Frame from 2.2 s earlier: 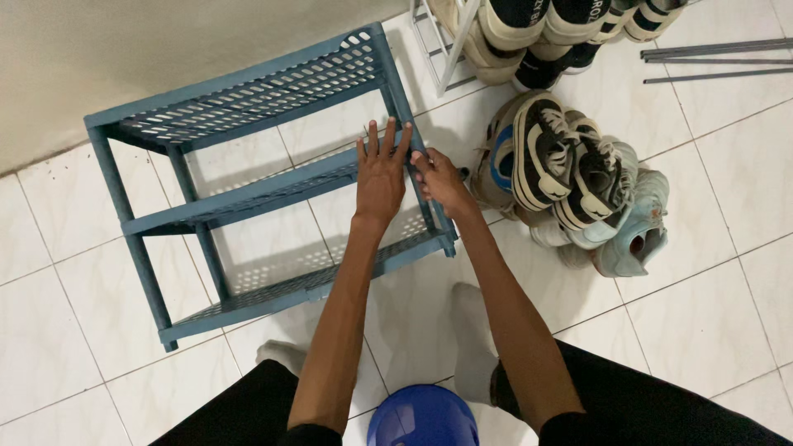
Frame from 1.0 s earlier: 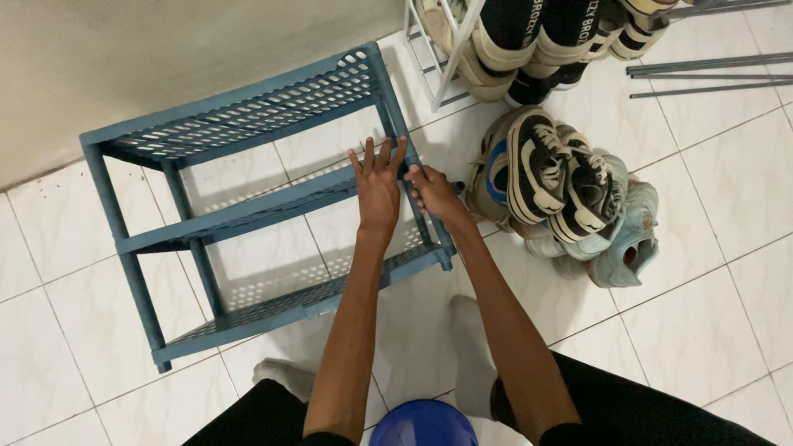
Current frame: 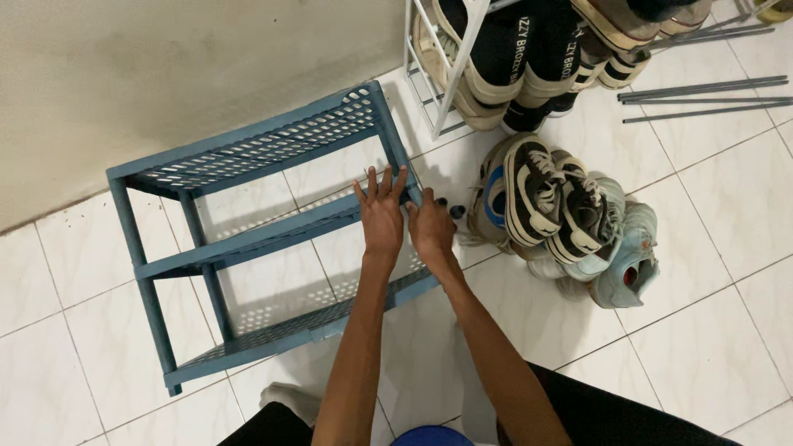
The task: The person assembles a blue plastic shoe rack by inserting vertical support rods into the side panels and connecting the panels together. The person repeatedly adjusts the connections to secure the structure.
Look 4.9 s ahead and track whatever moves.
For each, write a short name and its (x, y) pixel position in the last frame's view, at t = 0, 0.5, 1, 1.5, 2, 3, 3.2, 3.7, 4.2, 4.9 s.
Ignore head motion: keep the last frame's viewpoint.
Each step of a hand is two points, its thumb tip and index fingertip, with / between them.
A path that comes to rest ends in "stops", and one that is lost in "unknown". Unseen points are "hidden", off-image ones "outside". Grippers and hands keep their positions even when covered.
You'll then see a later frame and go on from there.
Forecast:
blue plastic support rod: (428, 235) (455, 242) (460, 234) (475, 239) (482, 248) (480, 259) stops
left hand: (397, 202)/(403, 168) (392, 203)/(405, 169) (453, 231)/(423, 191) (458, 277)/(440, 226) (435, 256)/(429, 223) (353, 242)/(349, 225) (307, 255)/(300, 236) (267, 279)/(258, 261) (308, 277)/(300, 260) (329, 275)/(326, 263)
right hand: (409, 203)/(425, 197) (444, 213)/(446, 216) (447, 220)/(455, 216) (453, 241)/(461, 229) (465, 246)/(465, 238) (407, 217)/(412, 208) (361, 235)/(365, 222) (293, 313)/(292, 287) (319, 278)/(327, 264) (367, 289)/(367, 265)

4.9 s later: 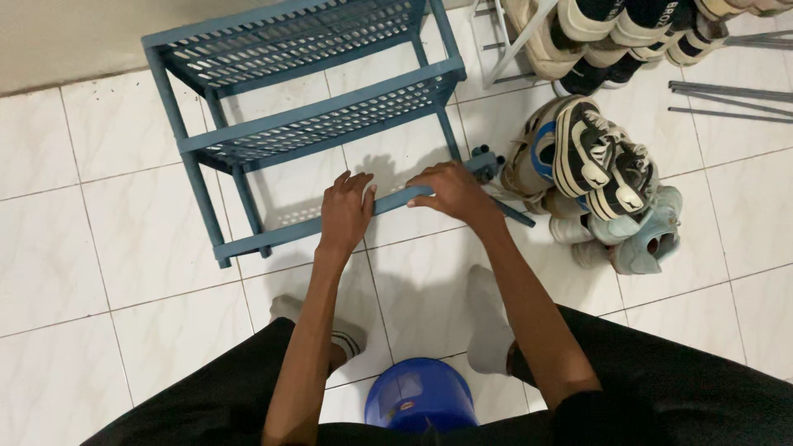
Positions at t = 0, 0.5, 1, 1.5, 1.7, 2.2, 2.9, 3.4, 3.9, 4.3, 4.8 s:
blue plastic shoe rack: (325, 121) (352, 118) (338, 117) stops
left hand: (372, 189)/(370, 178) (349, 185)/(349, 172) (242, 200)/(216, 178) (236, 186)/(209, 169) (232, 176)/(205, 162) (220, 172)/(200, 160) (229, 185)/(231, 191) (258, 232)/(214, 226) (263, 242)/(223, 234) (266, 241)/(230, 232) (261, 243)/(238, 227)
right hand: (409, 209)/(411, 187) (372, 225)/(373, 201) (313, 204)/(319, 200) (258, 181)/(249, 161) (231, 165)/(219, 141) (230, 159)/(204, 140) (216, 174)/(205, 149) (228, 213)/(236, 219) stops

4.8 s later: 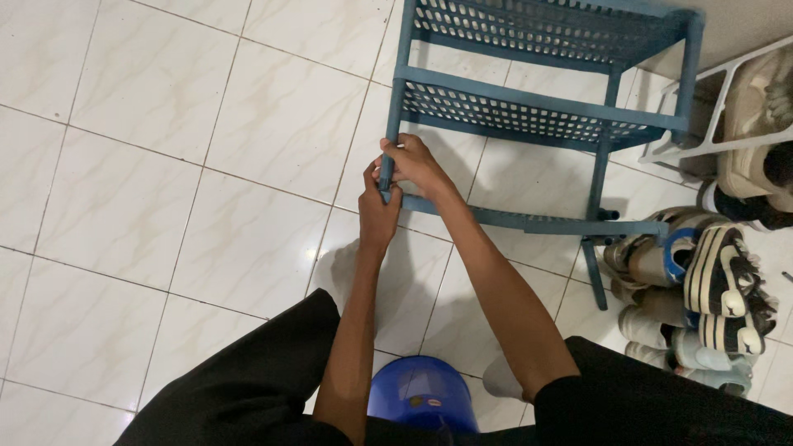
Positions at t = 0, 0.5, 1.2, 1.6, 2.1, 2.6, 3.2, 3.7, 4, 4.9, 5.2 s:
left hand: (395, 188)/(379, 162) (398, 182)/(384, 159) (400, 176)/(388, 155) (400, 169)/(386, 160) (404, 140)/(381, 113) (408, 86)/(394, 82) (402, 95)/(394, 113) (404, 100)/(392, 101) (403, 100)/(389, 112) (405, 95)/(397, 114) (403, 96)/(395, 105)
right hand: (383, 140)/(383, 151) (386, 136)/(387, 147) (390, 132)/(387, 143) (391, 133)/(386, 144) (407, 116)/(413, 115) (407, 80)/(398, 54) (410, 86)/(390, 62) stops

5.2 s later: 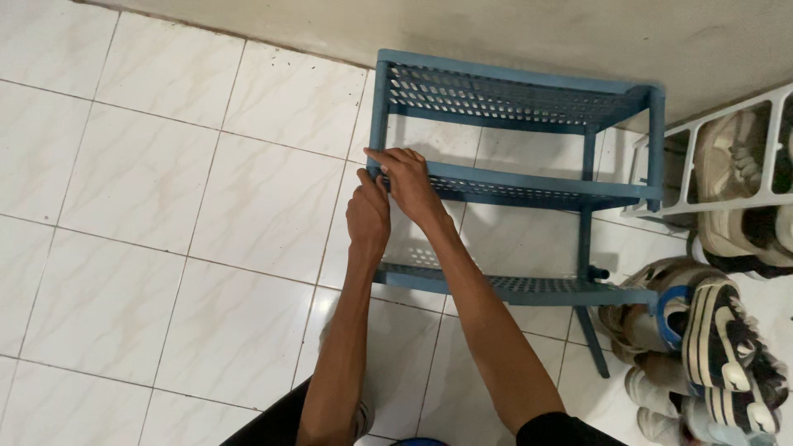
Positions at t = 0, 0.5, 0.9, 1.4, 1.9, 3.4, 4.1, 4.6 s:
blue plastic shoe rack: (511, 186) (509, 188) (506, 186) (508, 185) (510, 189) (502, 208) (487, 192) (524, 191)
blue plastic support rod: (369, 214) (365, 215) (369, 214) (367, 215) (364, 230) (554, 250) (638, 320) (642, 318)
left hand: (380, 178)/(373, 185) (374, 173)/(373, 196) (379, 177)/(367, 188) (372, 166)/(376, 188) (365, 181)/(378, 200) (544, 242)/(534, 233) (563, 287)/(594, 275) (639, 324)/(667, 301)
right hand: (388, 172)/(367, 151) (386, 169)/(365, 151) (383, 167)/(365, 149) (389, 169)/(366, 150) (385, 166)/(366, 149) (548, 268)/(559, 248) (630, 333)/(646, 321) (634, 331)/(653, 319)

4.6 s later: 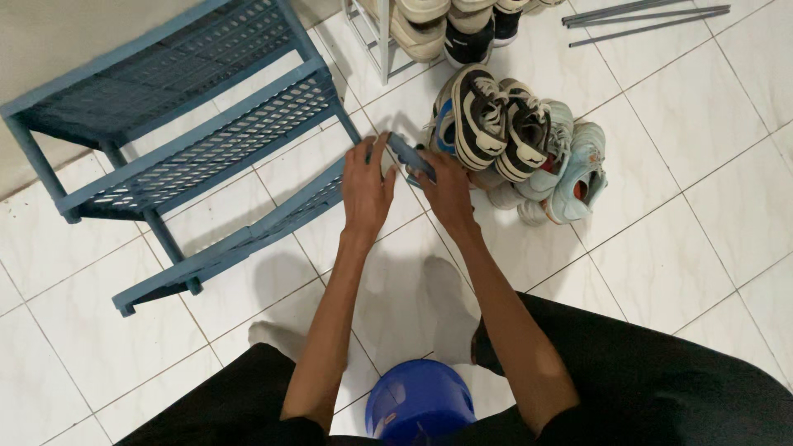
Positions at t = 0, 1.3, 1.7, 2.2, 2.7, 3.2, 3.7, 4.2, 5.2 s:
blue plastic shoe rack: (204, 151) (196, 138) stops
blue plastic support rod: (418, 182) (436, 188) (426, 177) (417, 171) (413, 169) (405, 151) (376, 108) (379, 118) (382, 111)
blue plastic support rod: (414, 159) (395, 178) (395, 176) (401, 179) (400, 185) (394, 155) (372, 111) (376, 123) (380, 118)
left hand: (392, 170)/(385, 137) (406, 178)/(399, 163) (406, 175)/(396, 160) (411, 181)/(407, 157) (406, 167)/(405, 145) (398, 145)/(389, 121) (338, 122)/(332, 100) (340, 131)/(338, 118) (332, 130)/(327, 120)
right hand: (417, 173)/(422, 152) (434, 190)/(435, 183) (428, 188)/(432, 174) (413, 186)/(420, 171) (407, 182)/(407, 163) (391, 169)/(404, 137) (374, 121)/(378, 104) (381, 125)/(381, 121) (382, 122)/(380, 99)

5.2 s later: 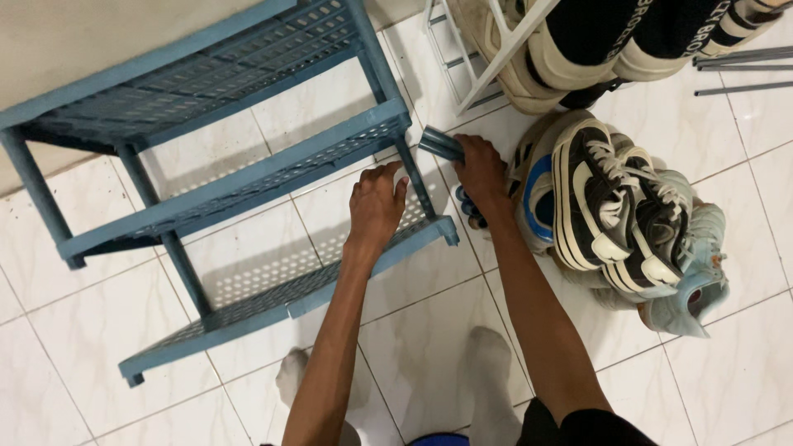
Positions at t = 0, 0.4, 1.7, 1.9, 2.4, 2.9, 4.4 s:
blue plastic shoe rack: (242, 188) (242, 188) (253, 199) (257, 190) (260, 198) (263, 216) (179, 328)
blue plastic support rod: (457, 147) (470, 165) (470, 165) (470, 165) (470, 165) hidden hidden
blue plastic support rod: (452, 155) (467, 182) (467, 182) (467, 182) (467, 182) hidden hidden
left hand: (403, 179)/(398, 164) (365, 207)/(361, 189) (279, 292)/(287, 275) (280, 296)/(286, 277) (269, 316)/(274, 304) (262, 345)/(261, 330) outside
right hand: (454, 161)/(457, 134) (410, 167)/(410, 159) (403, 247)/(444, 191) (429, 239)/(444, 205) (460, 231)/(451, 212) (440, 298)/(430, 285) (406, 372)/(383, 304)

